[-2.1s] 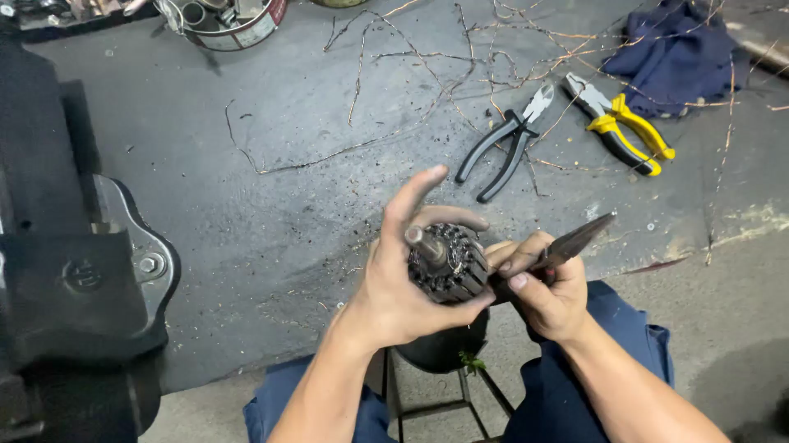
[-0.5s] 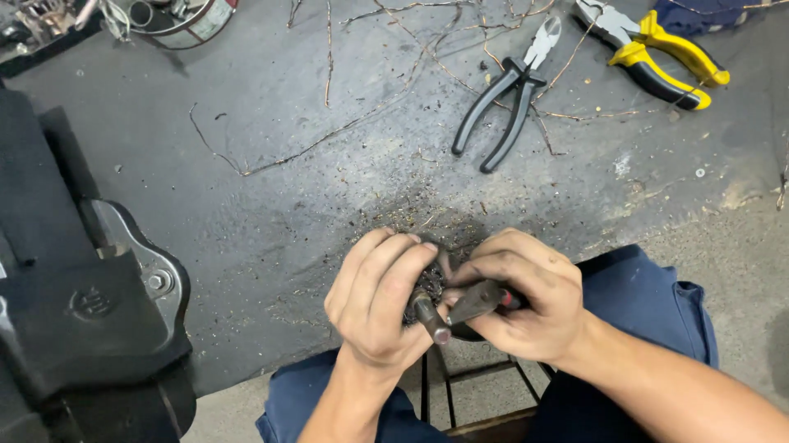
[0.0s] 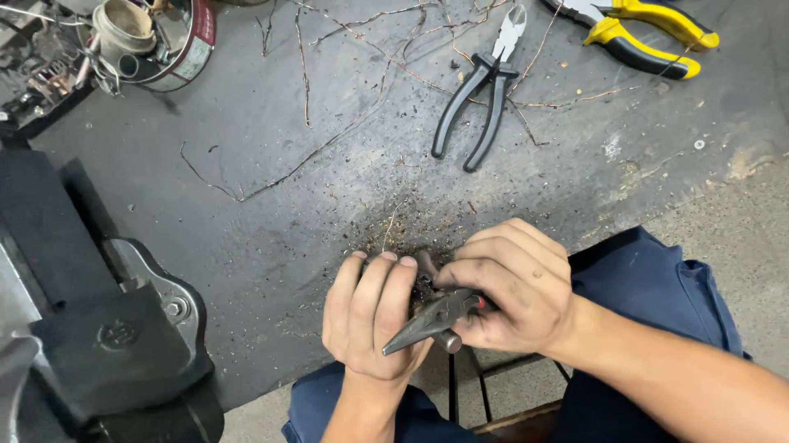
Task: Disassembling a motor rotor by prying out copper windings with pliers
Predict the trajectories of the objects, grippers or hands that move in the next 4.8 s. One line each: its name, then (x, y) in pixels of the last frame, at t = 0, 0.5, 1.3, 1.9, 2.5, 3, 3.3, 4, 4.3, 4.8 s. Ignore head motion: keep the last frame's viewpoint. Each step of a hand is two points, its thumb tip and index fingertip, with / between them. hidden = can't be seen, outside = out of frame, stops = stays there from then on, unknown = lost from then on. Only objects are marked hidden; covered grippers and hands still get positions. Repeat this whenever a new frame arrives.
slotted motor rotor with steel shaft: (419, 293) (414, 310) (400, 328) (413, 327) (424, 330) (418, 354) (405, 356) (355, 381) (407, 380) (395, 361)
needle-nose pliers with black and red handles: (452, 308) (487, 264) (474, 277) (477, 293) (487, 314) (478, 314) (478, 313) (437, 299) (434, 320) (436, 320)
left hand: (421, 311)/(407, 264) (446, 277)/(416, 276) (447, 311)/(394, 299) (460, 313)/(397, 300) (491, 354)/(431, 287) (482, 362)/(401, 348) (449, 347)/(390, 350) (397, 391)/(340, 371) (444, 392)/(410, 388) (442, 366)/(378, 369)
right hand: (450, 328)/(443, 275) (457, 265)/(443, 259) (488, 264)/(449, 252) (467, 306)/(460, 255) (482, 326)/(479, 291) (470, 372)/(432, 295) (456, 354)/(443, 318) (434, 323)/(443, 313) (432, 326)/(413, 259) (423, 343)/(420, 313)

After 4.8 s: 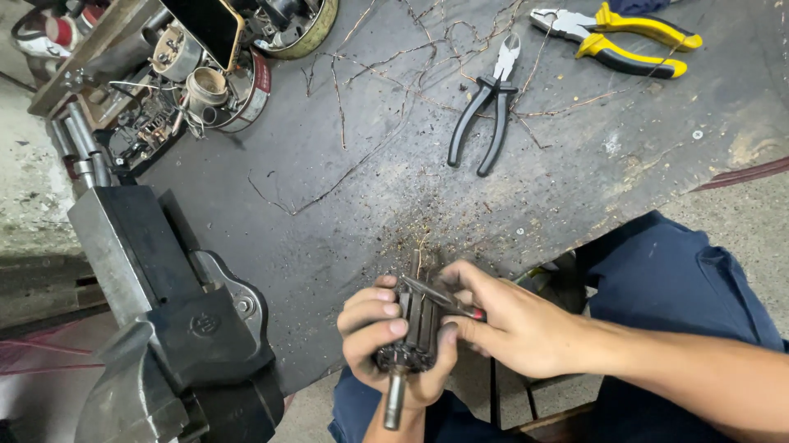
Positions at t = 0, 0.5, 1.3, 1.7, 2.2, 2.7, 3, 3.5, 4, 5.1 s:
slotted motor rotor with steel shaft: (412, 327) (393, 322) (389, 274) (385, 264) (402, 253) (401, 251) (397, 260) (378, 272) (376, 305) (404, 320)
needle-nose pliers with black and red handles: (454, 305) (460, 318) (463, 275) (464, 292) (493, 261) (474, 265) (468, 279) (463, 282) (479, 295) hidden
left hand: (450, 333)/(398, 332) (411, 358)/(365, 319) (380, 294)/(357, 246) (350, 265)/(379, 226) (374, 241)/(396, 219) (365, 237)/(409, 215) (359, 251)/(402, 226) (348, 278)/(377, 239) (317, 366)/(377, 281) (432, 376)/(431, 297)
right hand: (442, 324)/(441, 301) (449, 343)/(427, 322) (474, 296)/(459, 250) (469, 319)/(455, 296) (496, 283)/(484, 289) (476, 286)/(457, 260) (468, 298)/(452, 272) (469, 297)/(454, 271) (482, 310)/(462, 283) (482, 253)/(459, 244)

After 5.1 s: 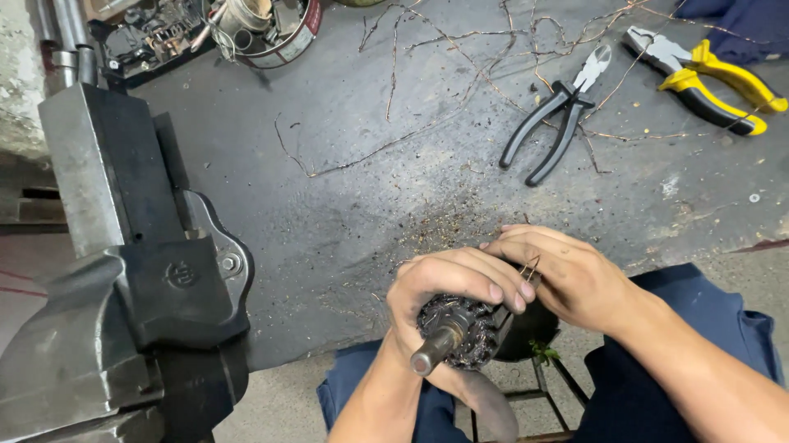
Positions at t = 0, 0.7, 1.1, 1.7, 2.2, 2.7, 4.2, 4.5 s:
slotted motor rotor with steel shaft: (466, 325) (405, 326) (407, 354) (378, 346) (379, 326) (380, 327) (399, 302) (407, 298)
black-handled diagonal cutters: (572, 97) (572, 97) (565, 86) (598, 260) (555, 313) (591, 307) (597, 331) (592, 333)
left hand: (497, 399)/(504, 304) (472, 410)/(415, 288) (471, 442)/(428, 309) (451, 435)/(389, 304) (461, 396)/(380, 282) (461, 397)/(383, 285) (478, 387)/(403, 257) (479, 364)/(411, 255)
right hand: (517, 265)/(494, 250) (550, 208)/(561, 157) (538, 150)/(495, 130) outside outside outside outside/(762, 361) outside

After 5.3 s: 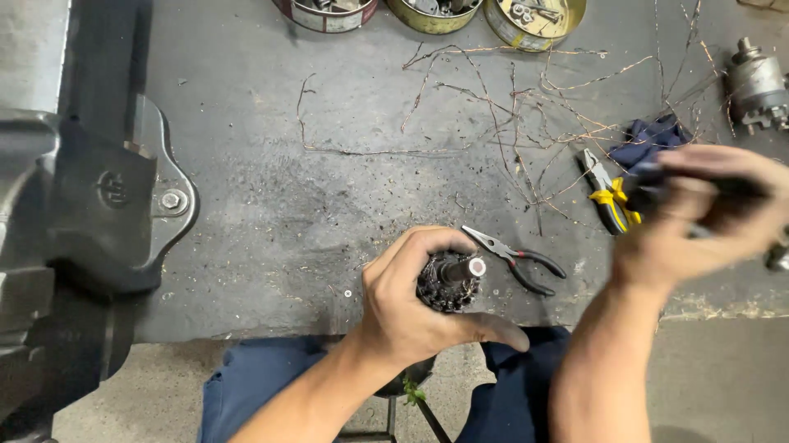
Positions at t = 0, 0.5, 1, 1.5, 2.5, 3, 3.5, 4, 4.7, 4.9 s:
slotted motor rotor with steel shaft: (448, 279) (457, 296) (457, 314) (444, 336) (386, 307) (441, 350) (432, 335) (372, 263) (403, 218) (405, 215)
needle-nose pliers with black and red handles: (507, 252) (507, 252) (557, 292) (576, 357) (611, 363) (554, 384) (548, 358) (552, 331) (469, 283) (463, 298)
black-handled diagonal cutters: (660, 191) (537, 168) stops
left hand: (524, 344)/(469, 250) (532, 370)/(482, 260) (514, 439)/(480, 283) outside/(474, 296) (394, 441)/(403, 266) outside/(458, 303) outside/(441, 287) (267, 273)/(376, 231) (390, 187)/(405, 194) (390, 185)/(401, 190)
right hand: (689, 183)/(664, 176) (489, 250)/(519, 207) (541, 298)/(554, 290) (613, 342)/(548, 300) (636, 347)/(607, 302) (604, 363)/(524, 316) (605, 341)/(551, 270) (517, 329)/(508, 306) (470, 286)/(466, 247) (465, 299)/(457, 270)

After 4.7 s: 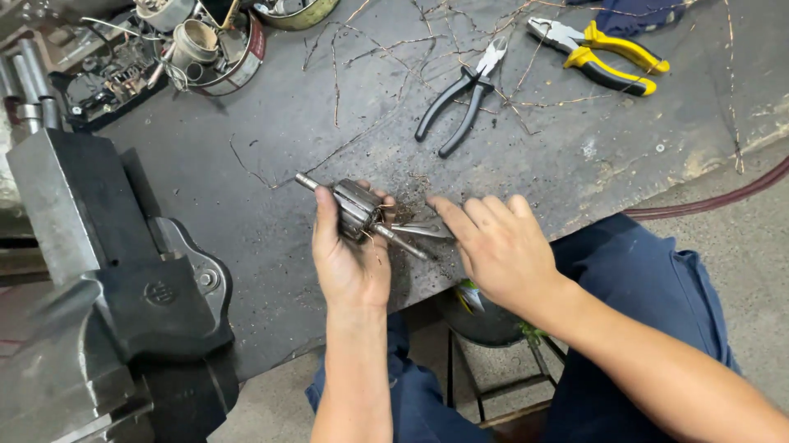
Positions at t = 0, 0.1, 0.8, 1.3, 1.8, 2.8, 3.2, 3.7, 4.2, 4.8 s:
slotted motor rotor with steel shaft: (354, 208) (353, 205) (359, 204) (389, 201) (418, 223) (422, 230) (425, 223) (415, 220) (423, 232) (419, 242)
needle-nose pliers with black and red handles: (446, 234) (442, 252) (360, 195) (429, 212) (457, 224) (481, 228) (483, 235) (480, 247) (520, 285) (509, 332)
left hand: (322, 191)/(347, 186) (317, 190)/(342, 184) (428, 126)/(434, 137) (378, 199)/(391, 195) (387, 202)/(427, 205) (384, 220)/(436, 216) (389, 210)/(442, 215) (426, 219)/(434, 212) (400, 268)/(410, 193) (416, 248)/(405, 202)
right hand: (456, 234)/(432, 201) (451, 250)/(430, 227) (379, 209)/(367, 177) (432, 214)/(442, 180) (451, 236)/(452, 194) (491, 233)/(481, 207) (520, 217)/(488, 198) (493, 221)/(458, 206) (468, 256)/(464, 250) (478, 299)/(462, 291)

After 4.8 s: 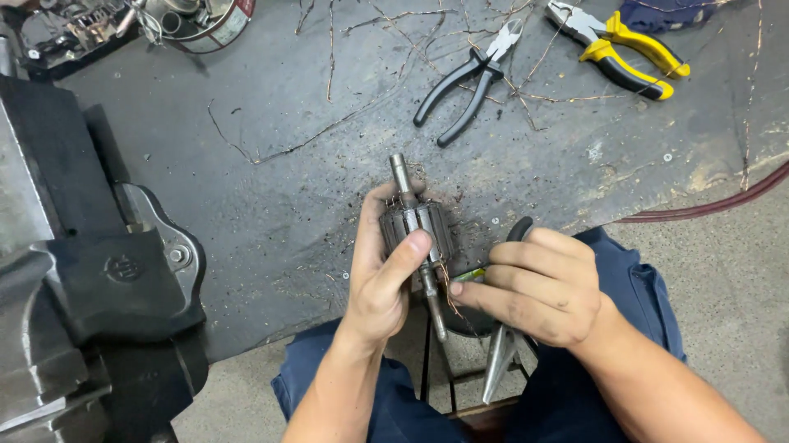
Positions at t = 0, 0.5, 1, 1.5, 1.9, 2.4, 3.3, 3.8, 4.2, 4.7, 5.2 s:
slotted motor rotor with steel shaft: (415, 231) (421, 233) (421, 230) (415, 224) (385, 210) (386, 219) (398, 283) (313, 220) (332, 228) (336, 211) (362, 201)
needle-nose pliers with black and red handles: (505, 336) (507, 312) (505, 337) (479, 316) (537, 197) (467, 230) (591, 175) (511, 68) (433, 147) (437, 203) (457, 201)
left hand: (413, 238)/(404, 187) (435, 239)/(419, 193) (442, 240)/(419, 194) (403, 214)/(434, 200) (375, 196)/(397, 180) (371, 200)/(381, 189) (385, 267)/(415, 235) (286, 207)/(310, 171) (309, 218)/(335, 169) (308, 201)/(342, 158) (351, 183)/(364, 165)
right hand: (476, 299)/(459, 289) (472, 291)/(459, 274) (470, 302)/(460, 292) (458, 281)/(454, 272) (545, 184)/(505, 182) (556, 207)/(451, 184) (577, 215)/(594, 248) (492, 122)/(485, 125) (425, 171)/(410, 154) (466, 184)/(412, 146) (473, 182)/(463, 183)

